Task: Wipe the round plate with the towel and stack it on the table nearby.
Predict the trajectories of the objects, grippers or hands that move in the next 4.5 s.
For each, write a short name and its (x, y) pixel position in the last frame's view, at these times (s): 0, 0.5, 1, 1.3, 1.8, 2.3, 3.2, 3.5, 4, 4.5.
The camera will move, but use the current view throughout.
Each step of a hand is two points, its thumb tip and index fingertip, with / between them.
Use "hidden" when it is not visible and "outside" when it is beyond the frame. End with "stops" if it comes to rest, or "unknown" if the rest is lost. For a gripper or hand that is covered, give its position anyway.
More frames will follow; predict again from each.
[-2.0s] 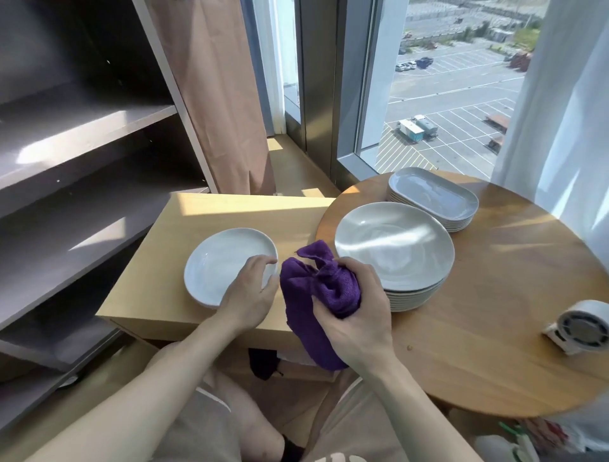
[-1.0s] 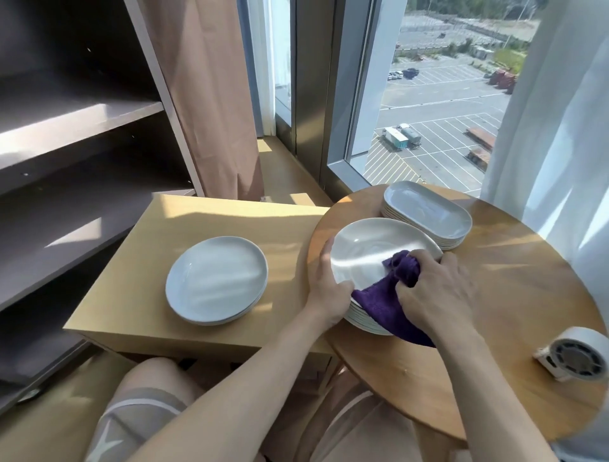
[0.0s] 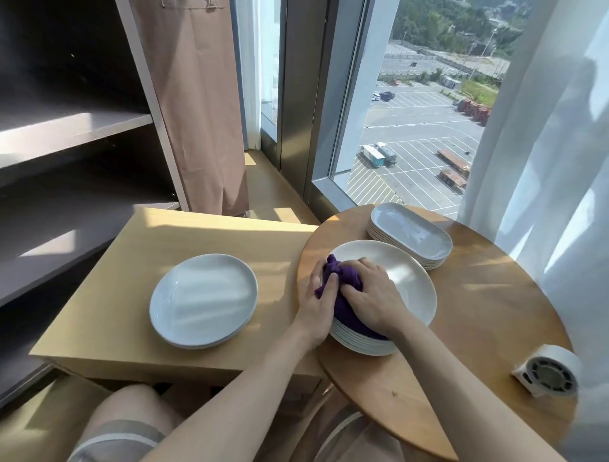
purple towel: (347, 296) (396, 301) (385, 287) (354, 283) (347, 297) (388, 315) (348, 292) (347, 303) (386, 325) (375, 278)
left hand: (335, 273)/(326, 256) (330, 288)/(326, 252) (331, 289)/(329, 248) (332, 289)/(331, 246) (333, 274)/(330, 250) (330, 278)/(336, 247) (339, 256)/(337, 244) (345, 265)/(333, 244) (333, 280)/(336, 247) (332, 274)/(333, 246)
right hand: (344, 283)/(336, 273) (388, 285)/(399, 278) (377, 269)/(386, 257) (349, 270)/(349, 252) (336, 283)/(335, 267) (375, 297)/(381, 287) (332, 271)/(334, 256) (334, 288)/(330, 277) (372, 305)/(372, 289) (364, 269)/(377, 254)

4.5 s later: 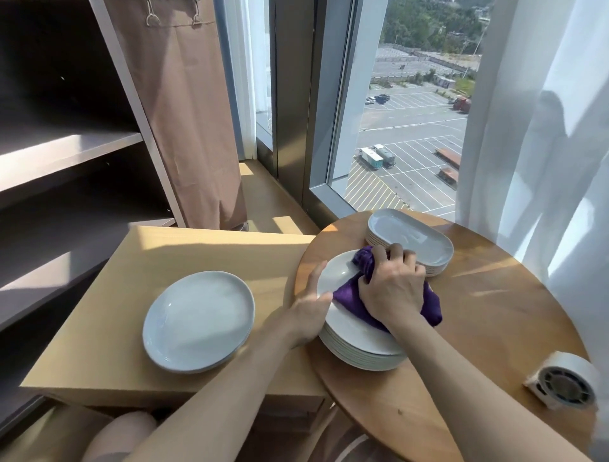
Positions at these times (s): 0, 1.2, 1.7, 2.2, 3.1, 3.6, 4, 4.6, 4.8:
purple towel: (376, 290) (394, 322) (369, 293) (345, 312) (393, 331) (398, 341) (411, 357) (430, 352) (441, 356)
round white plate: (373, 301) (373, 301) (373, 301) (373, 301) (373, 301) (373, 301) (375, 305) (384, 291) (395, 292)
left hand: (331, 288)/(330, 259) (331, 290)/(330, 264) (327, 282)/(326, 263) (324, 267)/(347, 282) (348, 332)/(350, 315) (345, 336)/(359, 329) (346, 332)/(346, 335) (358, 307)/(354, 311) (375, 288)/(371, 294)
right hand: (364, 281)/(377, 264) (387, 301)/(399, 288) (359, 276)/(373, 261) (327, 297)/(331, 279) (393, 311)/(401, 297) (391, 340)/(425, 303) (412, 351)/(438, 314) (437, 345)/(474, 321) (451, 349)/(486, 327)

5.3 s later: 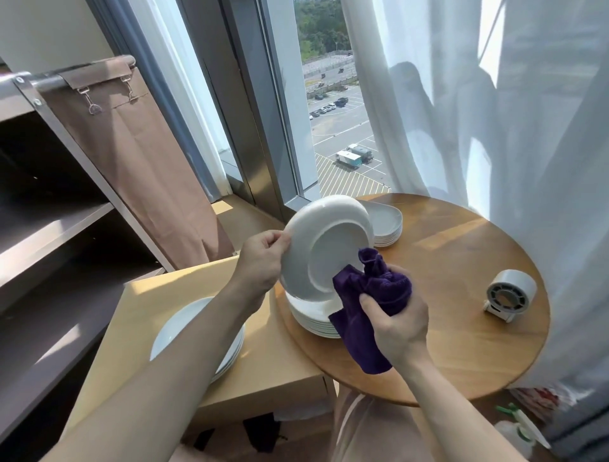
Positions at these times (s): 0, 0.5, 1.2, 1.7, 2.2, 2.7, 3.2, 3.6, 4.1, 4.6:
purple towel: (367, 307) (367, 305) (371, 301) (393, 294) (386, 287) (377, 283) (375, 284) (372, 253) (307, 250) (332, 242)
round white plate: (326, 249) (315, 273) (321, 279) (334, 274) (339, 277) (336, 277) (334, 278) (337, 277) (339, 283) (344, 280)
left hand: (285, 230)/(297, 239) (267, 268)/(269, 265) (291, 275)/(278, 269) (303, 266)/(292, 253) (305, 266)/(291, 248) (303, 267)/(283, 249) (304, 275)/(288, 256) stops
right hand: (362, 298)/(374, 270) (363, 296)/(373, 268) (368, 291)/(379, 266) (401, 277)/(401, 271) (379, 268)/(388, 263) (376, 255)/(381, 257) (369, 254)/(378, 261) (351, 232)/(361, 231) (284, 246)/(290, 237) (324, 222)/(329, 217)

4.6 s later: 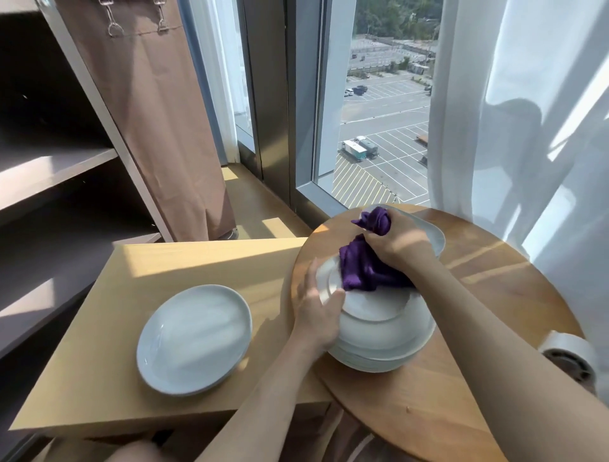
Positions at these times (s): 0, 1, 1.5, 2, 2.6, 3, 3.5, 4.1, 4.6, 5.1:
purple towel: (371, 257) (355, 287) (368, 265) (393, 316) (316, 289) (313, 272) (351, 251) (406, 309) (355, 296) (399, 280)
left hand: (339, 288)/(317, 258) (325, 270)/(328, 258) (339, 288)/(320, 260) (328, 279)/(321, 263) (296, 272)/(326, 272) (281, 272)/(310, 263) (341, 296)/(312, 260) (343, 292)/(324, 260) (320, 278)/(331, 265) (332, 284)/(320, 263)
right hand: (367, 233)/(372, 227) (338, 281)/(350, 247) (361, 254)/(378, 235) (377, 346)/(412, 287) (311, 319)/(316, 268) (297, 274)/(316, 244) (332, 236)/(352, 228) (394, 300)/(412, 281) (330, 282)/(344, 257) (389, 269)/(406, 253)

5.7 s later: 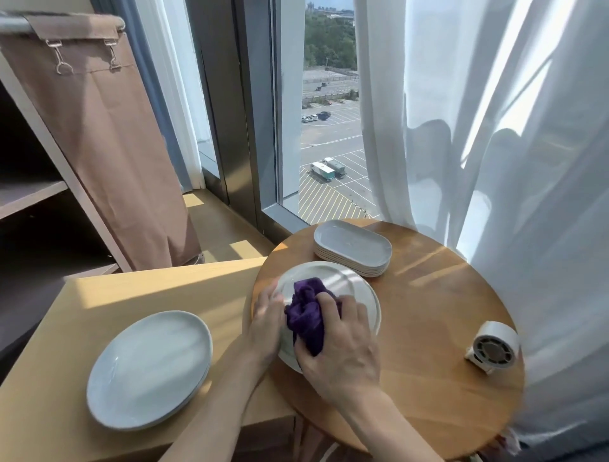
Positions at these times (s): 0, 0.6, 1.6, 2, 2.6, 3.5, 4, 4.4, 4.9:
purple towel: (311, 312) (303, 281) (329, 350) (304, 382) (293, 402) (297, 400) (356, 341) (344, 323) (335, 341)
round white plate: (325, 309) (324, 312) (306, 306) (257, 298) (156, 373) (146, 375) (147, 367) stops
left hand: (283, 290)/(281, 277) (294, 291)/(285, 275) (289, 303)/(278, 289) (252, 315)/(216, 283) (132, 410)/(143, 385) (121, 437)/(160, 400) (167, 417)/(169, 380) (216, 366)/(208, 339) (284, 327)/(267, 293)
right hand: (297, 332)/(319, 299) (292, 266)/(312, 247) (320, 351)/(339, 319) (298, 387)/(318, 347) (282, 402)/(298, 362) (287, 398)/(302, 360) (347, 334)/(362, 305) (336, 324)/(334, 292) (325, 341)/(326, 323)

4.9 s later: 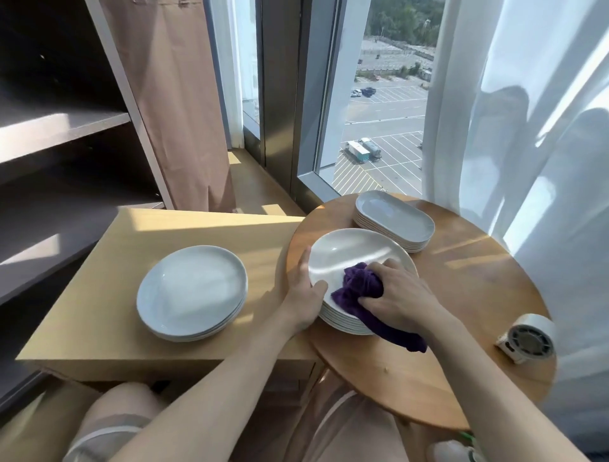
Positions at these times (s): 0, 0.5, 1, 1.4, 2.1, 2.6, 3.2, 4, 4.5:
purple towel: (369, 299) (323, 270) (385, 281) (377, 311) (327, 275) (370, 273) (336, 297) (353, 265) (355, 307)
left hand: (321, 278)/(308, 244) (319, 292)/(301, 251) (318, 284)/(304, 243) (325, 274)/(329, 241) (321, 259)/(313, 240) (311, 274)/(318, 247) (314, 250)/(316, 239) (317, 273)/(316, 243) (318, 270)/(316, 246)
right hand: (360, 297)/(362, 281) (322, 270)/(324, 246) (372, 269)/(377, 254) (362, 300)/(376, 294) (314, 266)/(318, 245) (359, 266)/(367, 248) (320, 289)/(319, 270) (348, 263)/(355, 243) (351, 300)/(346, 279)

